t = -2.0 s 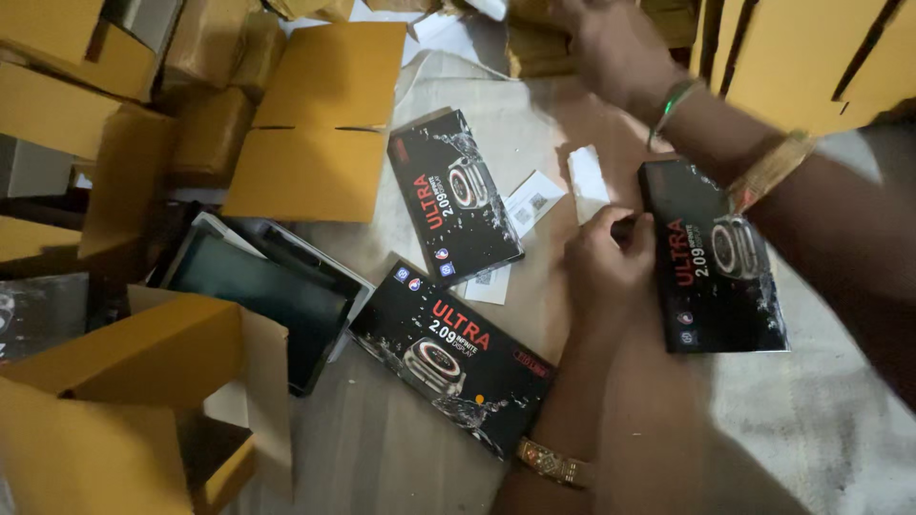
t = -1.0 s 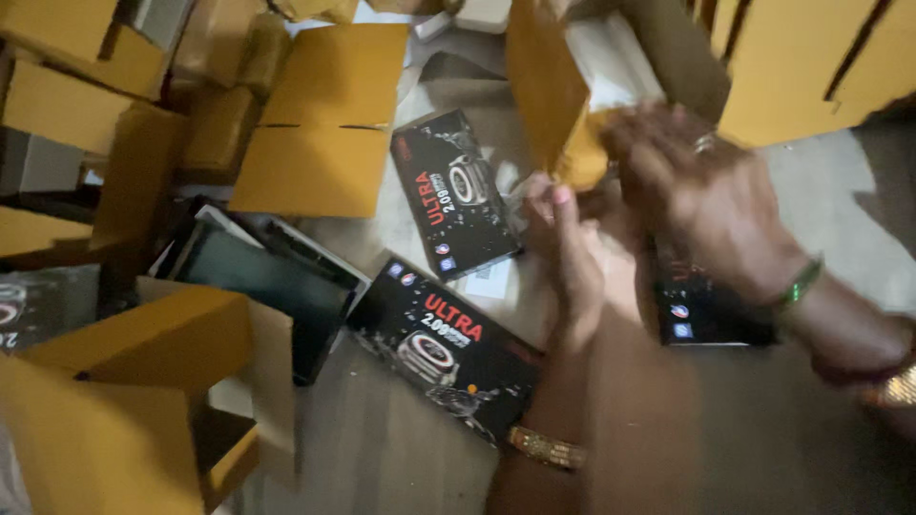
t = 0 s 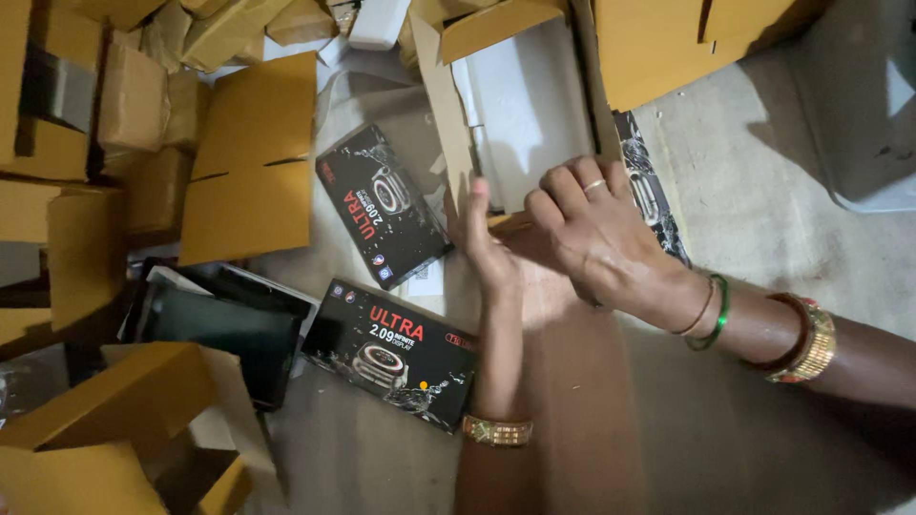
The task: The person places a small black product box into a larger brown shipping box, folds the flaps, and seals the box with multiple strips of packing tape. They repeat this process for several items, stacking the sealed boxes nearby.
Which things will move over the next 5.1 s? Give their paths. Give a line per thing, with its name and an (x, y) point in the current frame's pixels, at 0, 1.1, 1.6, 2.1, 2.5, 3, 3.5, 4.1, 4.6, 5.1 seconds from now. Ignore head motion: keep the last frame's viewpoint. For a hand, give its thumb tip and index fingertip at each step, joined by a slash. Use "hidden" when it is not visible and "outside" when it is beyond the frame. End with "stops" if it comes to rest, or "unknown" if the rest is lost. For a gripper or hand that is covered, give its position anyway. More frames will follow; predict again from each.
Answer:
brown cardboard box with old tape: (518, 114) (567, 96) (484, 113) (407, 123) (492, 125) (453, 129) (489, 110) (494, 109) outside hidden
white foam sheet: (527, 107) (592, 62) (694, 74) (723, 158) stops
left hand: (481, 192)/(469, 165) (534, 199)/(524, 179) (459, 209)/(479, 193) (411, 231)/(416, 209) (472, 209)/(432, 182) (457, 206)/(438, 198) (449, 223)/(444, 209) (471, 202)/(433, 182) (491, 182)/(435, 167) (514, 175)/(463, 158)
right hand: (561, 230)/(549, 202) (604, 155)/(631, 38) (763, 92)/outside (588, 192)/(595, 82) (563, 145)/(554, 124) (550, 163)/(544, 118) (537, 184)/(540, 128) (534, 180)/(543, 116) (456, 28)/(492, 12) (444, 66)/(452, 42)

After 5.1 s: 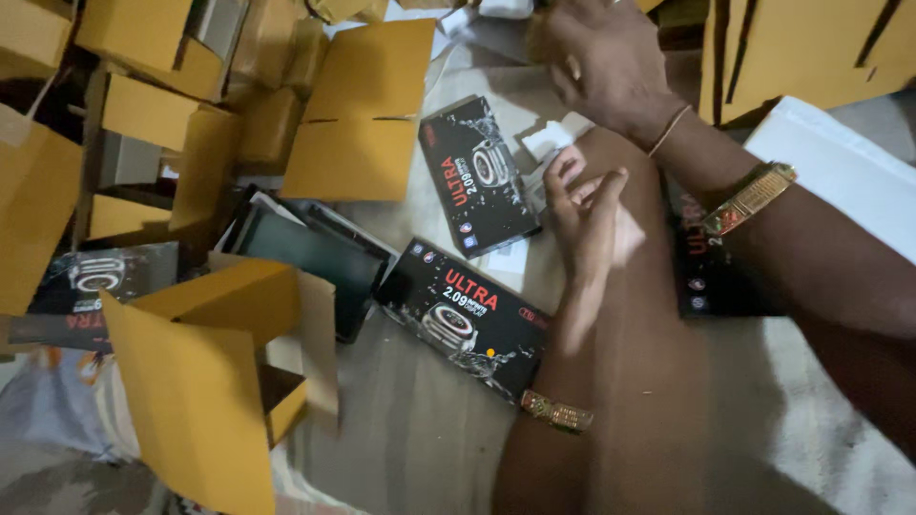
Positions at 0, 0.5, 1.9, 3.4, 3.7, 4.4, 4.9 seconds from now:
brown cardboard shipping box: (222, 372) (222, 372) (823, 228) (824, 274) (789, 278) (764, 246) (841, 257)
left hand: (621, 173)/(568, 148) (614, 176)/(581, 159) (567, 182)/(594, 181) (625, 245)/(615, 205) (616, 246)/(600, 194) (639, 231)/(622, 197) (649, 216)/(623, 179)
right hand: (572, 52)/(587, 29) (436, 165)/(423, 109) outside (859, 173)/(890, 145) (809, 194)/(833, 172) (881, 218)/(915, 217) (743, 240)/(744, 194)

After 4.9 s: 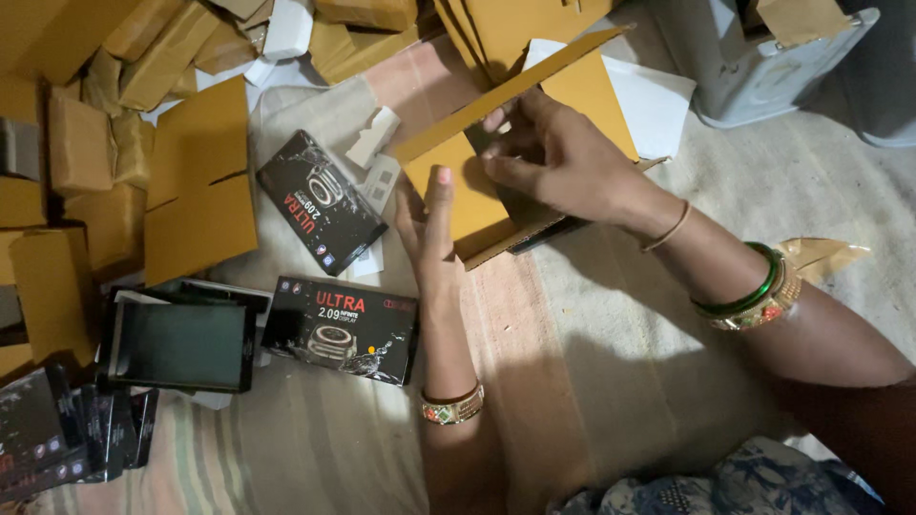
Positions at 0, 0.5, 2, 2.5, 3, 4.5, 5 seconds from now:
brown cardboard shipping box: (522, 157) (511, 163) (507, 156) (436, 137) (445, 135) (512, 178) (516, 180)
white foam sheet: (637, 103) (637, 103) (637, 103) (637, 103) hidden (483, 193) (494, 186)
left hand: (441, 176)/(421, 153) (392, 191)/(421, 180) (426, 211)/(412, 179) (346, 222)/(344, 207) (355, 218)/(357, 193) (422, 191)/(438, 177) (426, 188)/(429, 185)
right hand: (496, 169)/(488, 133) (478, 230)/(434, 201) (571, 123)/(603, 14) (620, 97)/(614, 55) unknown

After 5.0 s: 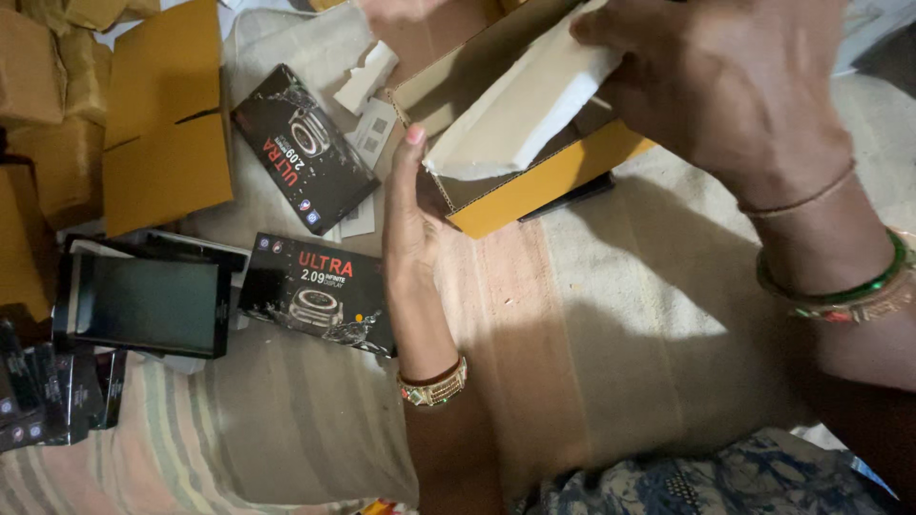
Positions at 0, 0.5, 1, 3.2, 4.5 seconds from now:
brown cardboard shipping box: (515, 136) (519, 140) (535, 136) (533, 132) (584, 109)
white foam sheet: (522, 103) (523, 116) (511, 111) (522, 140) hidden
black ULTRA smartwatch box: (570, 197) (570, 197) (570, 197) outside (589, 115)
left hand: (412, 140)/(416, 137) (416, 144)/(441, 132) (444, 141)/(457, 158) (397, 163)/(402, 159) (431, 150)/(462, 142)
right hand: (619, 68)/(596, 35) (573, 87)/(539, 71) (570, 94)/(528, 80) outside (472, 200)/(463, 175)

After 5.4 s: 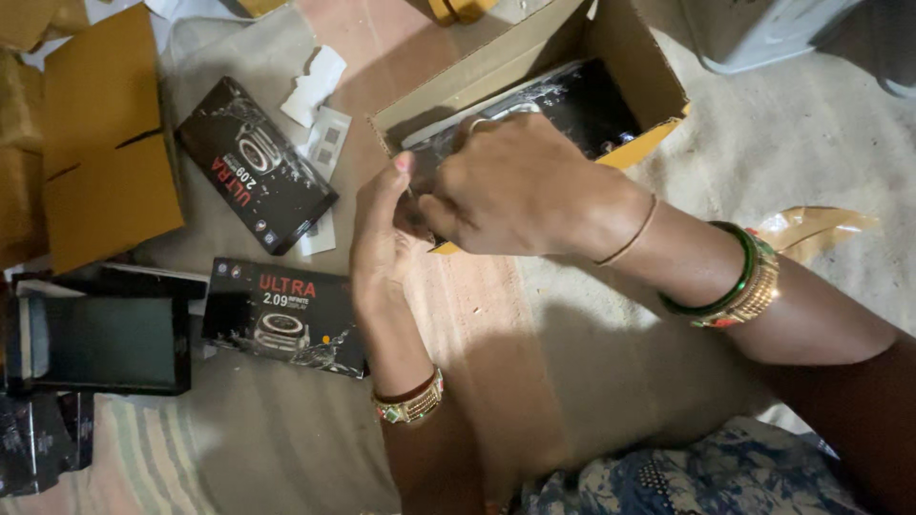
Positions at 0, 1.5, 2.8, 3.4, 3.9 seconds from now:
brown cardboard shipping box: (537, 114) (533, 143) (516, 201) (515, 218) (531, 183)
black ULTRA smartwatch box: (530, 136) (515, 154) (466, 181) (445, 164) (520, 190)
left hand: (398, 157)/(414, 170) (416, 209)/(430, 148) (406, 199)/(414, 156) (440, 249)/(420, 205) (418, 177)/(402, 188)
right hand: (427, 207)/(491, 208) (437, 202)/(430, 134) (430, 182)/(442, 142) (438, 220)/(431, 163) (460, 210)/(440, 185)

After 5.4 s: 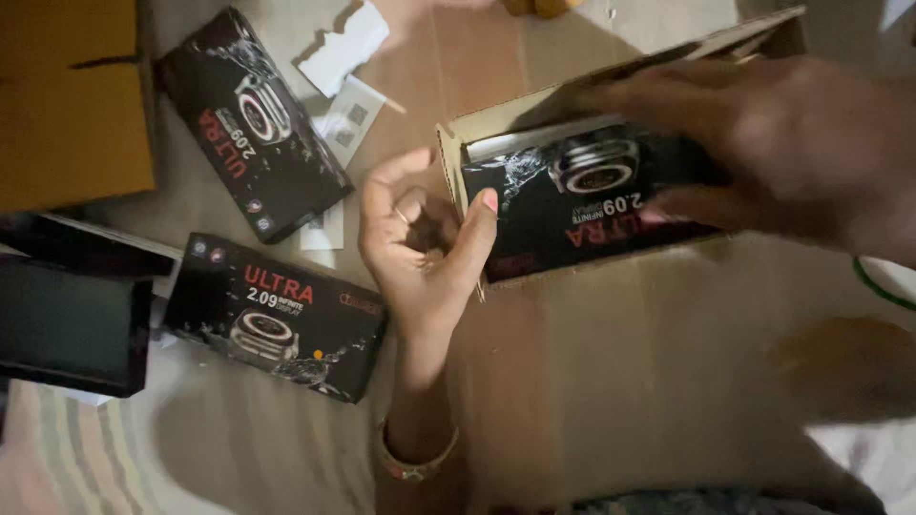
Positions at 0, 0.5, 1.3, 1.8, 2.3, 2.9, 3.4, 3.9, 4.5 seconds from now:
brown cardboard shipping box: (608, 172) (607, 168) (613, 172) (601, 164) (597, 157) (604, 166) (607, 163) (598, 164) (589, 160)
black ULTRA smartwatch box: (594, 193) (623, 186) (600, 176) (586, 144) (579, 140) (592, 144) hidden hidden hidden
left hand: (488, 197)/(434, 165) (527, 205)/(525, 163) (521, 290)/(517, 143) (505, 192)/(455, 148) (499, 204)/(471, 208) (514, 212)/(425, 105) (503, 202)/(469, 192) (489, 189)/(456, 171) (495, 185)/(449, 112)
right hand: (655, 222)/(579, 104) (626, 205)/(631, 17) (732, 98)/(713, 104) (741, 156)/(757, 123) (735, 120)/(725, 130) (688, 160)/(751, 14) (717, 135)/(720, 106) (696, 130)/(705, 88) (689, 133)/(682, 62)

